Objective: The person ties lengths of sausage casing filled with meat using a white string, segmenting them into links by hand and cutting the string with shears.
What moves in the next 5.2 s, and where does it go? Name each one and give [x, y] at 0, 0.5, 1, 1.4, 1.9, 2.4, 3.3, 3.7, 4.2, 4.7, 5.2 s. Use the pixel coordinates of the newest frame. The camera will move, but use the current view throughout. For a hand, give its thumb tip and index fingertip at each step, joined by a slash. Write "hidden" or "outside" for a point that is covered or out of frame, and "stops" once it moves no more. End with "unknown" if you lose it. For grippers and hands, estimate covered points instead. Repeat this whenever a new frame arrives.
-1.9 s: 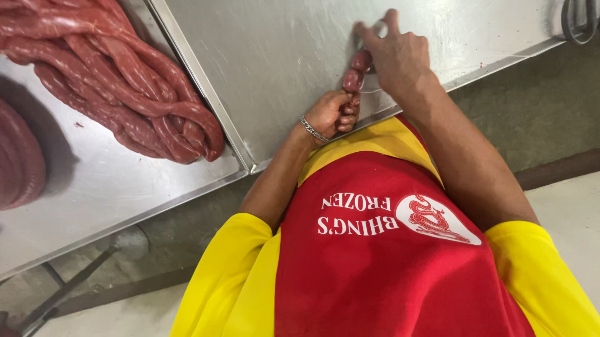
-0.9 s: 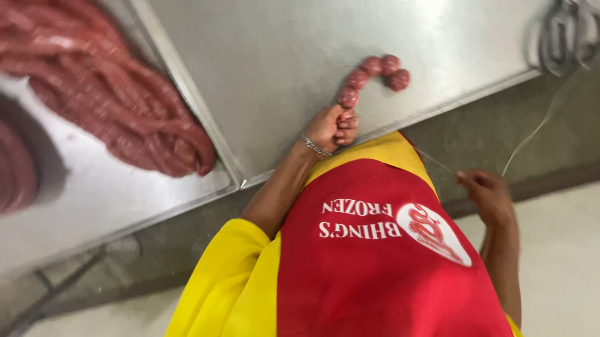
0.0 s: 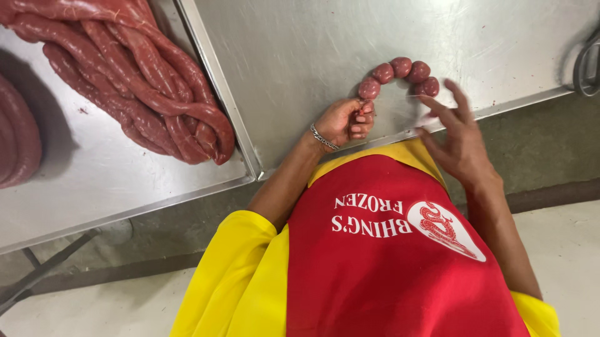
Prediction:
short chain of tied sausage links: [398, 68] [390, 62] [383, 59] [383, 59] [371, 65] [356, 51] [333, 37] [356, 17] [367, 11] [367, 11] outside
metal shears with gray handles: [589, 64] [589, 64] [589, 64] [589, 64] [589, 64] [589, 64] [589, 64] [589, 64] [589, 64] [589, 64] [582, 24]
white string: [403, 99] [448, 158] [433, 150] [453, 148] [370, 110] [362, 98] [361, 91] [373, 87] stops
left hand: [365, 105]/[362, 112] [363, 105]/[363, 109] [349, 93]/[344, 100] [349, 85]/[354, 101] [343, 79]/[342, 81] [328, 49]/[331, 64] [316, 29]/[327, 41] outside outside outside outside
right hand: [419, 135]/[420, 98] [505, 177]/[493, 167] [469, 167]/[468, 175] [525, 161]/[517, 168] [557, 92]/[573, 81] [556, 89]/[574, 81] [557, 89]/[575, 81] [558, 87]/[578, 81] [565, 82]/[583, 81] [556, 78]/[583, 79] [551, 83]/[579, 79]

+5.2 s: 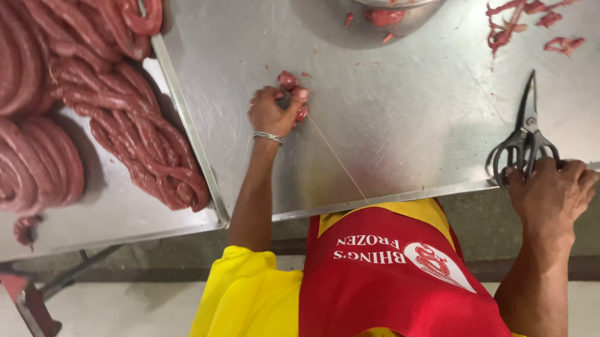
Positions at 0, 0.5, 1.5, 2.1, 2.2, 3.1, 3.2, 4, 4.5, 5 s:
short chain of tied sausage links: [296, 96] [318, 102] stops
metal shears with gray handles: [528, 133] [512, 130] [420, 139] [362, 155] [350, 151] [328, 144] [329, 145] [491, 138] [526, 127] [526, 127]
white string: [337, 159] [340, 148] [357, 171] [332, 171] [331, 173] [332, 174] [336, 174] [356, 184] [402, 180] [365, 194]
left hand: [299, 91]/[278, 91] [294, 85]/[292, 91] [354, 133]/[333, 123] [286, 125]/[294, 126] [284, 129]/[292, 129] [290, 137]/[298, 136] [290, 138]/[298, 137] [332, 156]/[339, 155] [391, 186]/[403, 182] [358, 189]/[368, 183]
right hand: [512, 177]/[538, 177] [528, 176]/[542, 163] [422, 183]/[415, 151] [378, 187]/[363, 167] [366, 180]/[354, 166] [335, 165]/[340, 162] [335, 164]/[341, 162] [493, 158]/[520, 151] [390, 200]/[379, 187] [359, 222]/[350, 220]

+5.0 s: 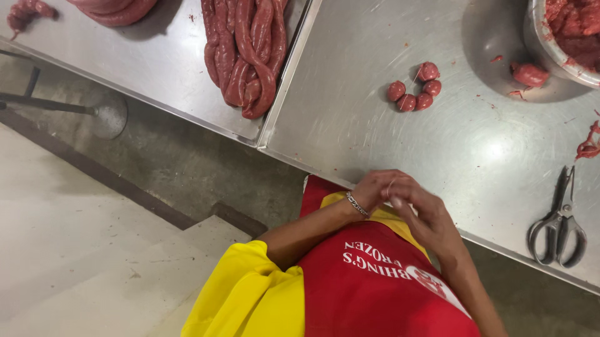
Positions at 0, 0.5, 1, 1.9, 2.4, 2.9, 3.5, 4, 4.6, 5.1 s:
short chain of tied sausage links: [423, 99] [423, 99] [423, 99] [458, 101] outside stops
white string: [390, 188] [424, 179] [424, 187] [451, 194] [444, 199] hidden hidden [470, 187] [469, 182] [467, 191]
long untied sausage length: hidden hidden hidden hidden hidden hidden [278, 3] [276, 4] [270, 22] [286, 40]
left hand: [399, 176]/[409, 177] [419, 175]/[429, 175] [421, 169]/[423, 175] [431, 111]/[438, 84] [517, 151]/[540, 99] [294, 57]/[278, 39] [304, 37]/[285, 36] [292, 25]/[284, 27] [286, 31]/[279, 42] unknown
right hand: [399, 200]/[390, 195] [413, 187]/[416, 174] [456, 207]/[453, 200] [470, 189]/[519, 187] [461, 179]/[517, 181] [484, 190]/[545, 192] [505, 185]/[529, 192] [490, 178]/[555, 180] [482, 174]/[543, 168] [483, 181]/[546, 182]

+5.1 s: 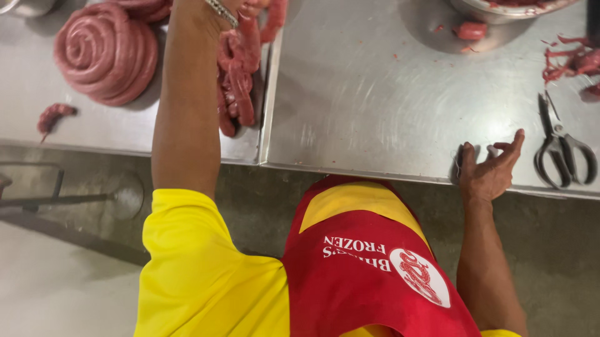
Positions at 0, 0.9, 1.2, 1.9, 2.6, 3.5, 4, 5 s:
white string: [457, 164] [456, 175] [457, 176] [446, 142] [469, 131] [467, 146] [466, 153] [374, 132]
long untied sausage length: [253, 73] [282, 92] [278, 98] [277, 99] [280, 102] [276, 101] [274, 98] [261, 84]
right hand: [469, 151]/[525, 135] [470, 163]/[533, 151] [473, 165]/[536, 150] [432, 140]/[488, 110] [484, 115]/[546, 103] [455, 165]/[513, 160] [445, 158]/[497, 135] [379, 140]/[380, 135]

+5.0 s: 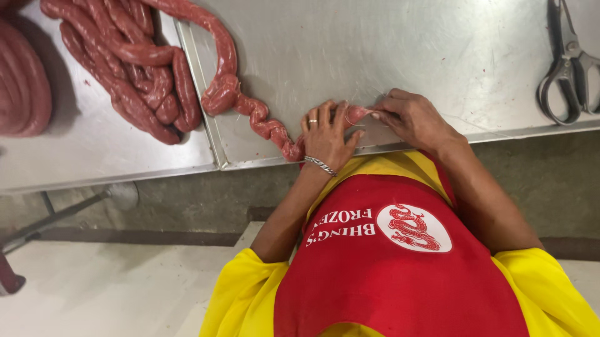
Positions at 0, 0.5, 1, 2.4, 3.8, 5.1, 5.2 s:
white string: [367, 109] [379, 94] [360, 124] [388, 116] [483, 138] [384, 133] [402, 142]
long untied sausage length: [222, 94] [204, 83] [204, 82] [215, 82] [216, 91] [210, 90] [213, 96]
left hand: [356, 133]/[342, 103] [354, 141]/[339, 113] [350, 130]/[339, 104] [370, 128]/[374, 129] [341, 106]/[349, 116] [361, 127]/[372, 121] [356, 121]/[364, 122]
right hand: [376, 117]/[375, 110] [375, 113]/[377, 108] [374, 113]/[369, 107] [400, 118]/[398, 110] [519, 136]/[519, 129] [406, 146]/[407, 147] [434, 145]/[431, 144]

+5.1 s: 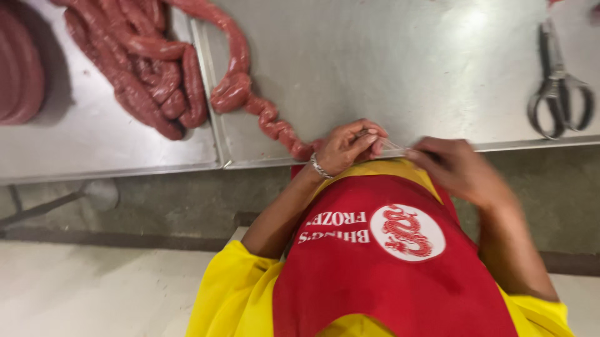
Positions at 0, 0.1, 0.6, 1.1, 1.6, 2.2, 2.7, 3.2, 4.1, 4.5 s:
white string: [396, 148] [412, 157] [379, 142] [404, 167] [378, 139] [392, 149] [471, 109] [515, 93] stops
long untied sausage length: [232, 92] [233, 98] [239, 99] [241, 96] [239, 103] [239, 93] [240, 94] [244, 88] [254, 96] [259, 94]
left hand: [374, 140]/[385, 136] [370, 134]/[377, 136] [389, 138]/[390, 126] [366, 131]/[374, 134] [383, 139]/[381, 118] [367, 134]/[374, 137] [366, 145]/[352, 103] [341, 152]/[330, 138] [336, 142]/[318, 128] [329, 133]/[322, 129]
right hand: [416, 162]/[415, 163] [443, 161]/[438, 161] [389, 139]/[385, 127] [435, 159]/[439, 162] [384, 129]/[382, 124] [432, 162]/[439, 168] [563, 114]/[568, 111] [352, 144]/[352, 130] [435, 89]/[430, 49] [336, 138]/[312, 107]

